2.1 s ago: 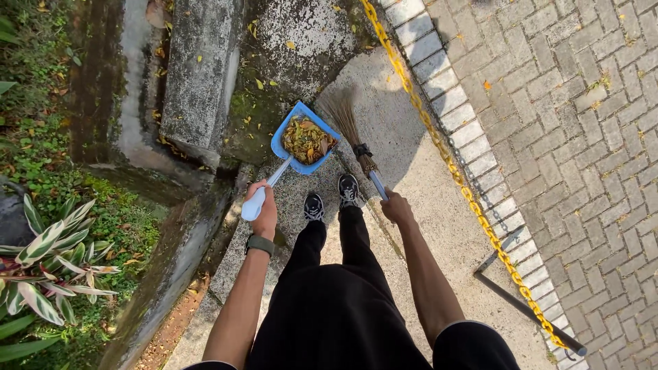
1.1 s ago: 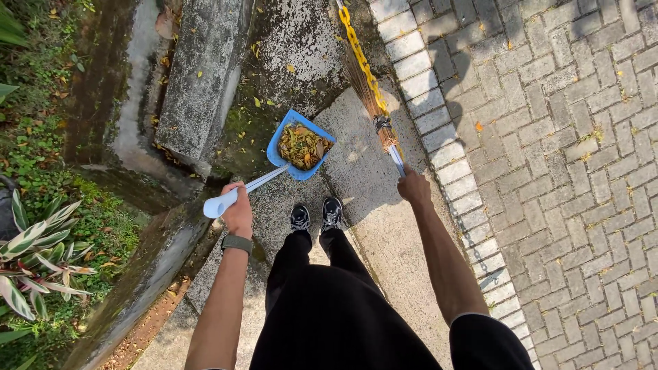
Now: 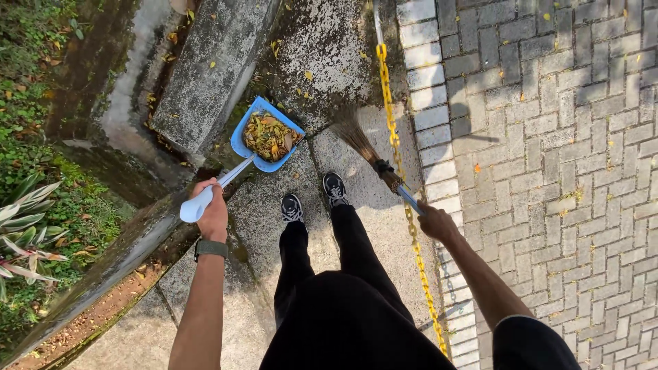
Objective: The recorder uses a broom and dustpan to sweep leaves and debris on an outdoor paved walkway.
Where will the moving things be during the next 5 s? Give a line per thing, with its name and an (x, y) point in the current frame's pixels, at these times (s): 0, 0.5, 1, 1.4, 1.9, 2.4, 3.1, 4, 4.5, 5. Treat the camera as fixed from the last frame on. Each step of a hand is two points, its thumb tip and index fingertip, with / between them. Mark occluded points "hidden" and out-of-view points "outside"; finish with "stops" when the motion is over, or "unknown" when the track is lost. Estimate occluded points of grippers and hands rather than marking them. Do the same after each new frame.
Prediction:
blue long-handled dustpan: (267, 136) (292, 130) (294, 127) (289, 122) (286, 110) (282, 102) (279, 85) (276, 69) (271, 92) (257, 118)
stick broom with blue handle: (381, 168) (404, 132) (426, 100) (402, 114) (384, 92) (380, 38) (369, 14) outside outside (376, 19)
left hand: (217, 184)/(215, 182) (235, 189)/(235, 189) (241, 190)/(241, 189) (238, 186)/(238, 184) (242, 185)/(241, 184) (248, 173)/(247, 173) (252, 153)/(250, 149) (258, 144)/(255, 142) (244, 184)/(243, 181) (239, 201)/(239, 201)
right hand: (427, 219)/(422, 203) (426, 181)/(428, 166) (435, 156)/(436, 149) (448, 170)/(444, 152) (425, 137)/(420, 121) (399, 82)/(401, 83) (399, 51)/(399, 41) (399, 1)/(403, 7) outside (446, 20)/(433, 13)

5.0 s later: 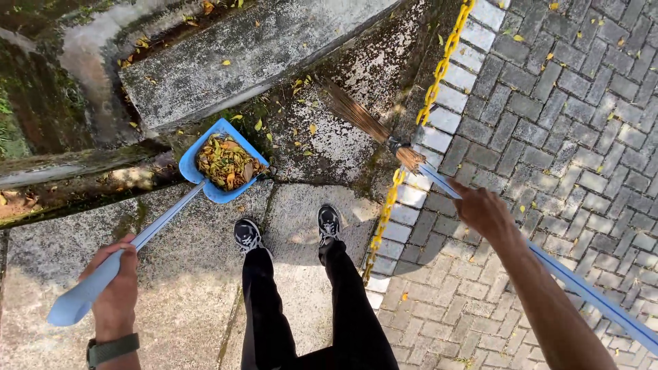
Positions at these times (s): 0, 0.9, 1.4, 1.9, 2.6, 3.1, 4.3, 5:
blue long-handled dustpan: (222, 162) (217, 144) (184, 164) (166, 178) (168, 186) (150, 184) (168, 173) (170, 165)
stick broom with blue handle: (397, 147) (399, 71) (380, 128) (351, 190) (326, 240) (275, 227) (267, 247) (274, 233)
left hand: (134, 249)/(134, 249) (134, 240)/(133, 238) (114, 233)/(112, 231) (64, 229)/(62, 230) (81, 224)/(79, 224) (109, 202)/(105, 200) (120, 179)/(123, 182) (121, 180)/(122, 181)
right hand: (454, 197)/(447, 179) (449, 103)/(452, 101) (401, 188)/(407, 171) (339, 263)/(353, 250) (325, 319)/(337, 305) (266, 283)/(280, 274) (263, 297)/(276, 283) (289, 283)/(296, 263)

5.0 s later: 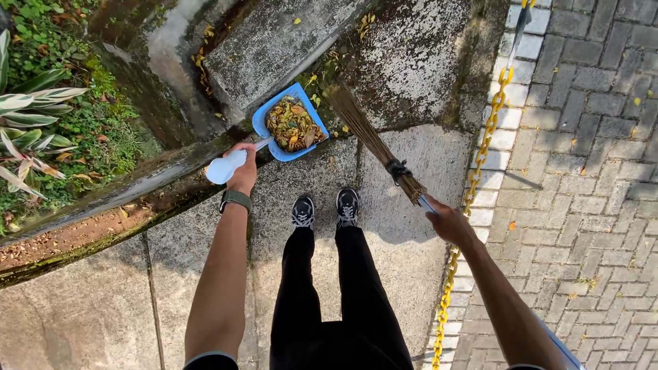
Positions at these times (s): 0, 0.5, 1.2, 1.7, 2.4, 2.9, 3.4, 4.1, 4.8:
blue long-handled dustpan: (289, 123) (293, 119) (290, 115) (293, 120) (288, 126) (274, 139) (275, 141) (273, 142) (250, 164)
stick broom with blue handle: (397, 170) (428, 79) (450, 57) (415, 150) (384, 187) (365, 173) (370, 197) (343, 235) (346, 215)
left hand: (253, 147)/(253, 148) (246, 147)/(248, 150) (264, 138)/(266, 141) (268, 147)/(267, 147) (269, 146)/(270, 146) (242, 151)/(244, 155) (225, 145)/(233, 138) (246, 156)/(248, 159) (173, 239)/(181, 241)
right hand: (427, 212)/(426, 193) (453, 119)/(455, 103) (464, 102)/(468, 92) (450, 191)/(448, 172) (412, 230)/(412, 211) (372, 215)/(379, 197) (387, 248)/(392, 232) (372, 288)/(374, 267) (357, 247)/(360, 231)

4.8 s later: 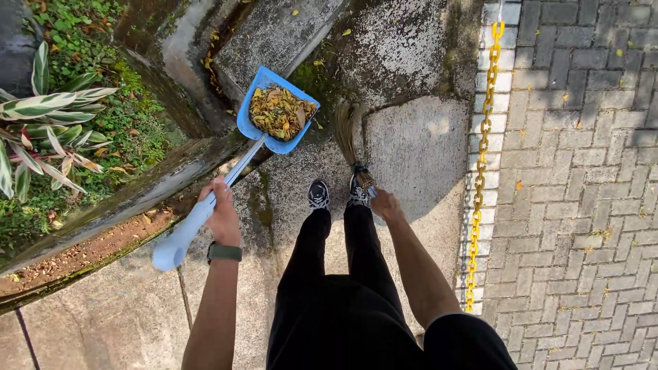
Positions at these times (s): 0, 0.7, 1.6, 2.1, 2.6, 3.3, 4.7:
blue long-handled dustpan: (276, 112) (287, 95) outside outside outside outside (348, 87)
stick broom with blue handle: (360, 172) (383, 183) (315, 155) (349, 129) (296, 173) (333, 123) (356, 183)
left hand: (217, 181)/(223, 185) (241, 120)/(248, 133) (165, 7)/(182, 32) (122, 0)/(142, 21) outside/(142, 21) outside/(158, 8) (286, 63)/(284, 74)
right hand: (374, 199)/(375, 186) (403, 206)/(402, 206) (331, 184)/(334, 186) (370, 170)/(366, 160) (334, 190)/(323, 177) (362, 144)/(365, 145) (354, 229)/(355, 225)

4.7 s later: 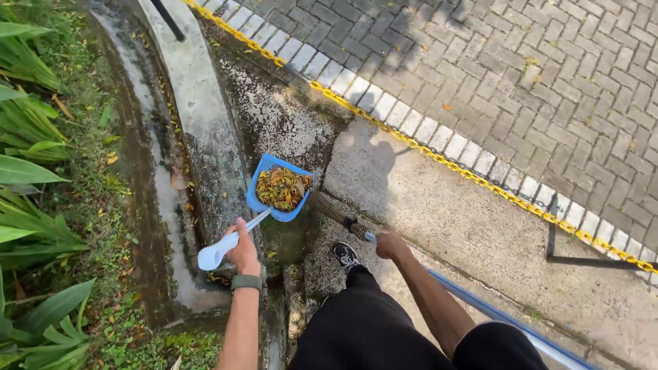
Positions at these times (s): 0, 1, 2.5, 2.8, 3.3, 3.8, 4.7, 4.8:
blue long-handled dustpan: (279, 189) (527, 358) outside outside outside outside (601, 65) (610, 51)
stick broom with blue handle: (351, 223) outside outside outside outside outside (557, 8) (541, 9)
left hand: (239, 218)/(245, 223) (509, 331)/(483, 317) outside outside outside outside (617, 78)/(615, 84) (628, 62)/(627, 71)
right hand: (383, 246)/(382, 244) outside outside outside outside outside (587, 0)/(584, 2) outside

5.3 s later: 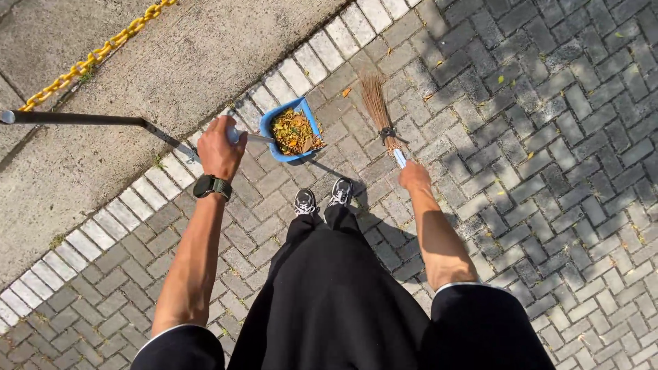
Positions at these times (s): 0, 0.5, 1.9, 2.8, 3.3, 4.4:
blue long-handled dustpan: (291, 132) (280, 146) (272, 150) (274, 149) (271, 161) (259, 162)
stick broom with blue handle: (389, 135) (368, 164) (346, 148) (341, 144) (385, 173) (344, 194)
left hand: (249, 134)/(233, 123) (245, 137)/(243, 138) (219, 169)/(216, 167) (215, 169)/(216, 167) (205, 233)/(203, 237) (194, 284)/(189, 279)
right hand: (403, 174)/(407, 170) (400, 206)/(403, 189) (378, 176)/(378, 171) (386, 158)/(384, 156) (420, 225)/(421, 207) (367, 249)/(371, 237)

